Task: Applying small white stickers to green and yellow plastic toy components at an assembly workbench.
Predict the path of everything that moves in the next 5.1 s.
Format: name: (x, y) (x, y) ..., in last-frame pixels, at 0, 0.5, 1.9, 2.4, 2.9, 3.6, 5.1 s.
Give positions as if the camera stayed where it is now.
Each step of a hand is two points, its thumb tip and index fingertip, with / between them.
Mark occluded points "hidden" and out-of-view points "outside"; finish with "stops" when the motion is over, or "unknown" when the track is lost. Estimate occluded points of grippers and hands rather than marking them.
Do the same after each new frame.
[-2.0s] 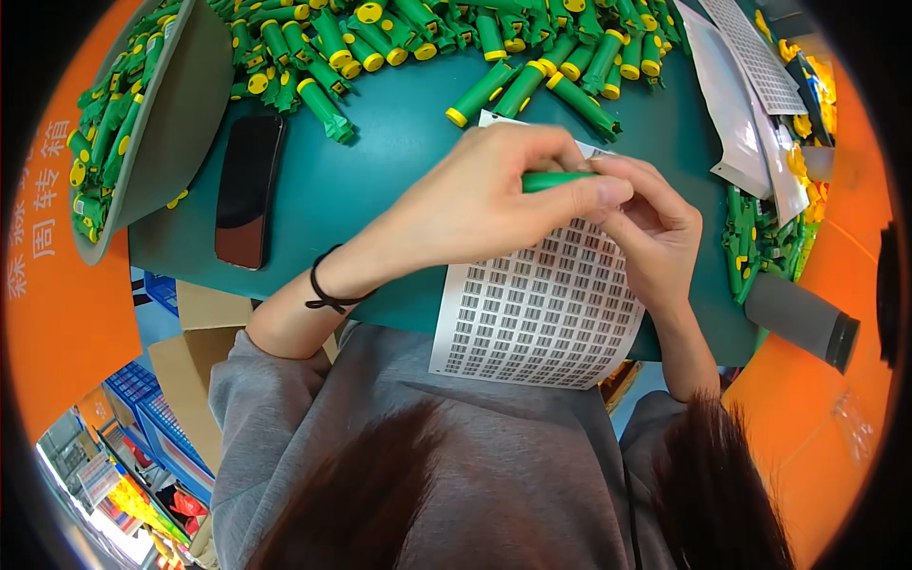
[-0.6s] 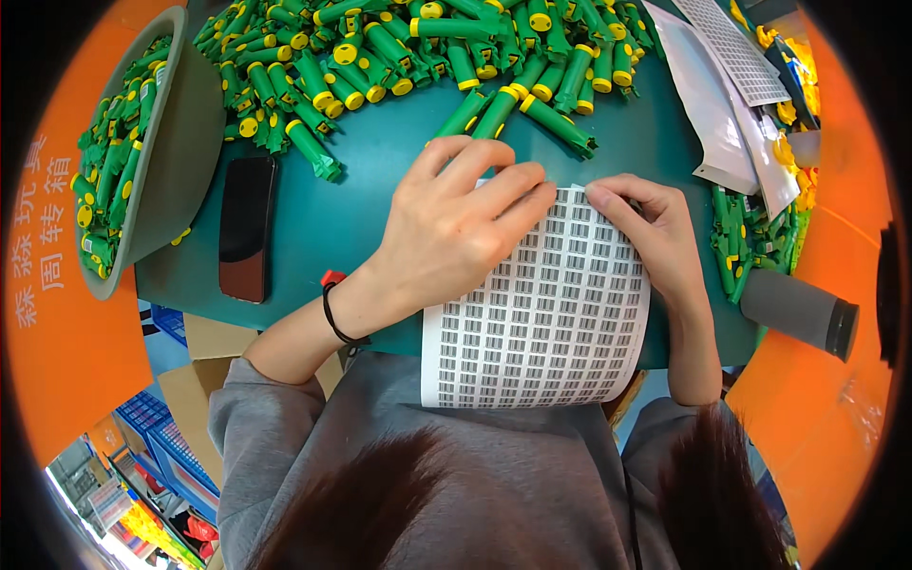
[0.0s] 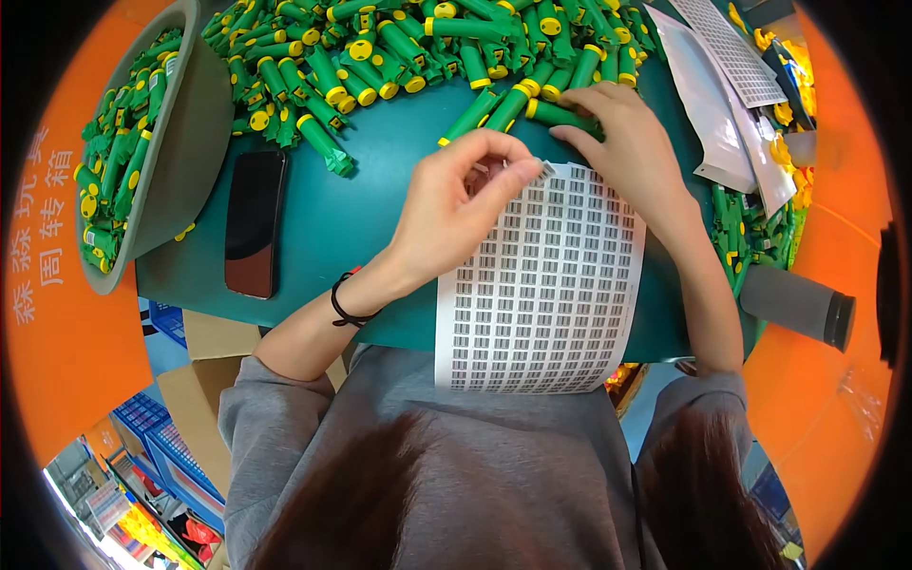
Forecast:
white barcode sticker sheet: (542, 278) (542, 278) (542, 278) (528, 281) (534, 296) (544, 293) (521, 284)
green toy tube with yellow cap: (561, 118) (568, 173) (556, 201) (349, 11) hidden hidden hidden
small white barcode sticker: (544, 170) (546, 122) hidden hidden hidden hidden hidden
left hand: (531, 177)/(527, 174) (548, 193)/(520, 109) (571, 188)/(559, 175) (304, 37)/(324, 45) (524, 203)/(537, 171) (544, 204)/(557, 180) (529, 187)/(536, 158)
right hand: (569, 125)/(576, 100) (589, 192)/(590, 138) (589, 225)/(589, 173) (601, 202)/(607, 160) (590, 189)/(588, 190) (596, 212)/(593, 169) (609, 184)/(574, 178)

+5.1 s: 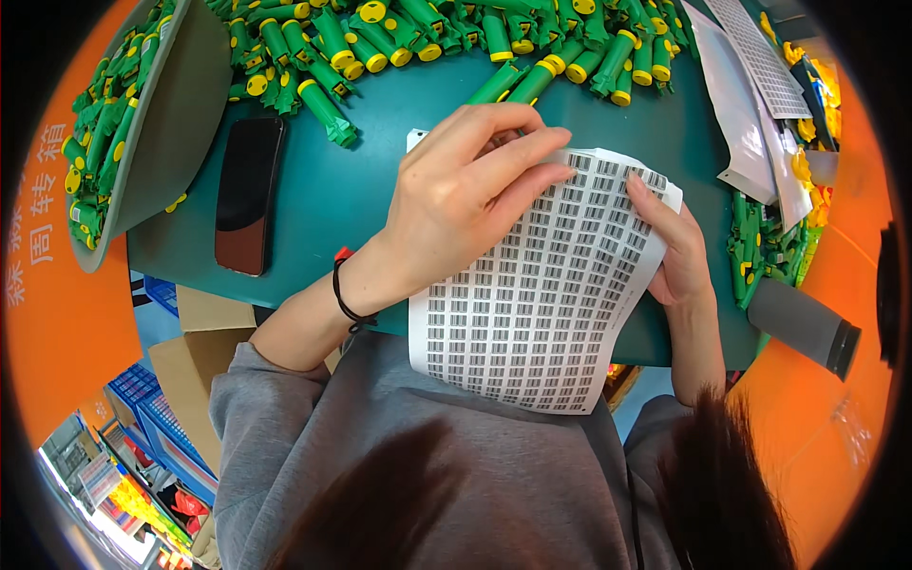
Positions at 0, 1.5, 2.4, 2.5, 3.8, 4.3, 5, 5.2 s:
white barcode sticker sheet: (534, 278) (531, 275) (521, 277) (521, 277) (521, 277) (521, 277) (531, 273) (522, 261)
green toy tube with yellow cap: (613, 63) (613, 63) (617, 158) (590, 163) (547, 184) (551, 190) hidden hidden
small white barcode sticker: hidden (568, 161) (596, 82) (603, 102) (585, 187) (584, 191) hidden hidden
left hand: (549, 172)/(562, 142) (549, 169)/(544, 155) (584, 191)/(567, 80) (586, 198)/(569, 90) unknown
right hand: (634, 177)/(596, 166) (620, 177)/(588, 170) (663, 144)/(643, 128) (645, 152)/(617, 136) (593, 215)/(596, 168) (596, 218)/(601, 171) (628, 201)/(644, 169) (628, 175)/(625, 153)

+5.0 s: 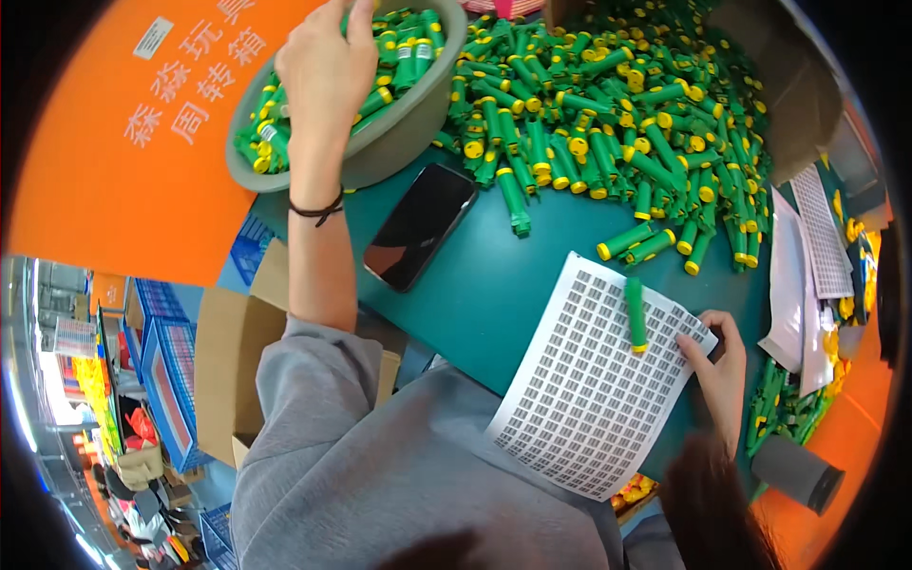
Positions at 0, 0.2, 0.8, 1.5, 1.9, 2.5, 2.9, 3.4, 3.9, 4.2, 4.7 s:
green toy tube with yellow cap: (636, 313) (636, 313) (636, 313) (636, 313) (554, 375) (653, 312) (657, 331) (610, 367) (647, 328) (618, 333) (615, 331)
left hand: outside (551, 127)/(554, 102) (658, 306)/(665, 289) (655, 302)/(668, 294) (668, 280)/(664, 260) (664, 312)/(666, 306) (639, 244)/(643, 234) (662, 294)/(668, 283) (664, 291)/(664, 282) (656, 278)/(665, 266) (661, 280)/(669, 272)
right hand: (685, 341)/(703, 319) (692, 320)/(694, 303) (697, 316)/(668, 311) (696, 317)/(671, 309) (574, 408)/(579, 376) (664, 343)/(680, 308) (676, 352)/(682, 321) (621, 375)/(619, 350) (656, 351)/(668, 314) (635, 352)/(643, 319) (633, 348)/(637, 317)

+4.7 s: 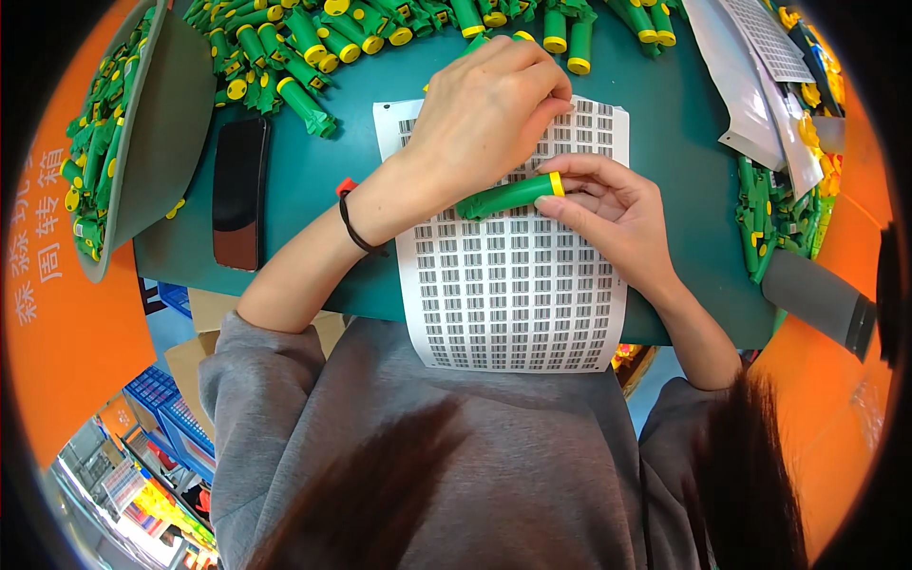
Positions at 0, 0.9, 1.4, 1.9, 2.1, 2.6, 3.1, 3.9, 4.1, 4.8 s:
green toy tube with yellow cap: (510, 195) (528, 189) (531, 191) (522, 180) outside hidden hidden hidden hidden hidden
green toy tube with yellow cap: (580, 44) (580, 44) (580, 44) (580, 44) (580, 44) (580, 44) (580, 44) (580, 44) (601, 38) (538, 137)
small white barcode sticker: (569, 104) (558, 188) (560, 189) hidden hidden hidden hidden hidden hidden hidden
small white barcode sticker: hidden hidden hidden hidden hidden hidden hidden (569, 116) (539, 93) (584, 140)
left hand: (553, 105)/(559, 91) (539, 187)/(538, 173) (540, 187)/(536, 171) (566, 182)/(549, 199) (313, 23)/(326, 64) (518, 130)/(523, 88) (573, 153)/(580, 110) (553, 125)/(553, 106) (522, 104)/(516, 86) (558, 138)/(558, 125)
right hand: (549, 206)/(540, 163) (562, 219)/(562, 160) (563, 221)/(563, 163) (571, 209)/(569, 153) (628, 155)/(647, 102) (619, 143)/(601, 131) (621, 138)/(588, 141) (600, 53)/(630, 53) (600, 67)/(626, 55) (594, 171)/(598, 114)

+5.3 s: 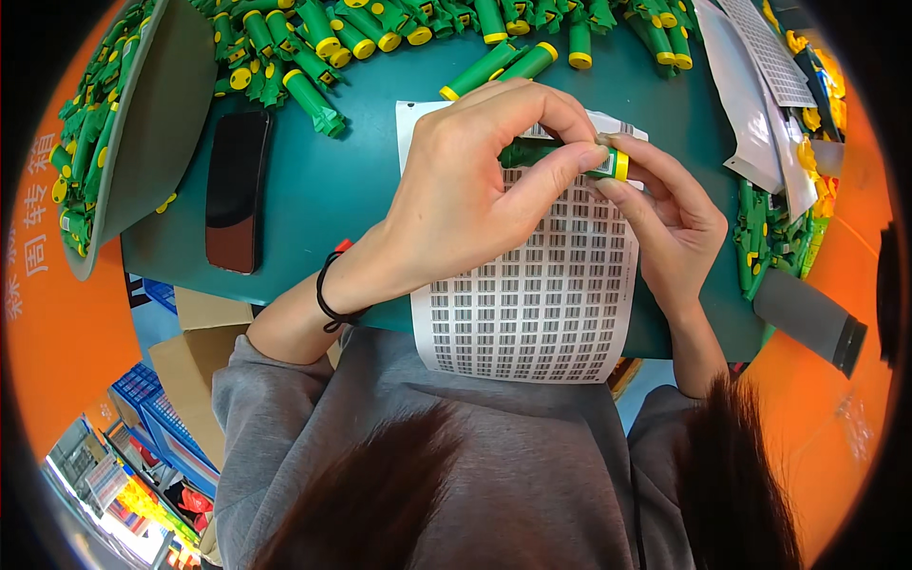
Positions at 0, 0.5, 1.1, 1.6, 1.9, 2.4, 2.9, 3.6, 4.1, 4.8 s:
white barcode sticker sheet: (523, 256) (523, 256) (517, 245) (520, 266) (518, 270) (508, 274) (494, 272) (514, 245) stops
green toy tube with yellow cap: (579, 41) (579, 41) (579, 41) (579, 41) (579, 41) (579, 41) (579, 41) (648, 106) (575, 172) (572, 177)
small white barcode sticker: hidden hidden hidden hidden hidden hidden hidden (618, 133) (610, 178) (605, 175)
left hand: (577, 156)/(577, 144) (594, 152)/(570, 165) outside (593, 158)/(607, 133) (590, 157)/(606, 137) (586, 156)/(599, 138) (583, 161)/(590, 144) (584, 135)/(580, 112) (589, 177)/(587, 159) (584, 175)/(581, 156)
right hand: (605, 192)/(613, 135) (594, 201)/(602, 139) (627, 153)/(625, 142) (628, 164)/(603, 152) (631, 167)/(605, 152) (627, 165)/(602, 148) (633, 150)/(607, 143) (660, 140)/(674, 93) (607, 198)/(620, 143) (597, 209)/(613, 145)

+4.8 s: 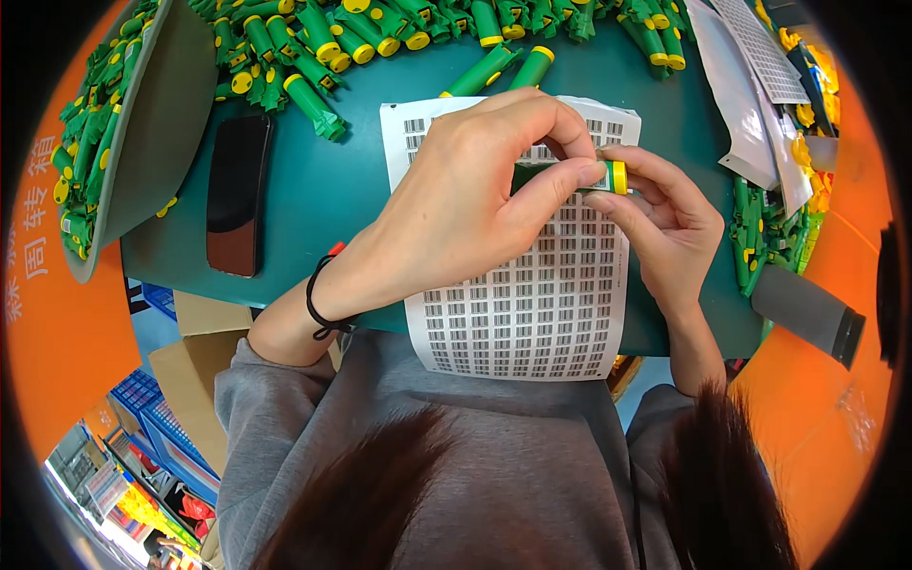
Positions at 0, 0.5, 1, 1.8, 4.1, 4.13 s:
white barcode sticker sheet: (516, 249) (516, 249) (517, 240) (515, 269) stops
left hand: (579, 175)/(576, 157) (602, 174)/(595, 187) unknown
right hand: (593, 209)/(607, 145) (593, 215)/(604, 161) (628, 147)/(647, 137) (590, 186)/(600, 118) (548, 185)/(534, 158) (549, 185)/(535, 159)

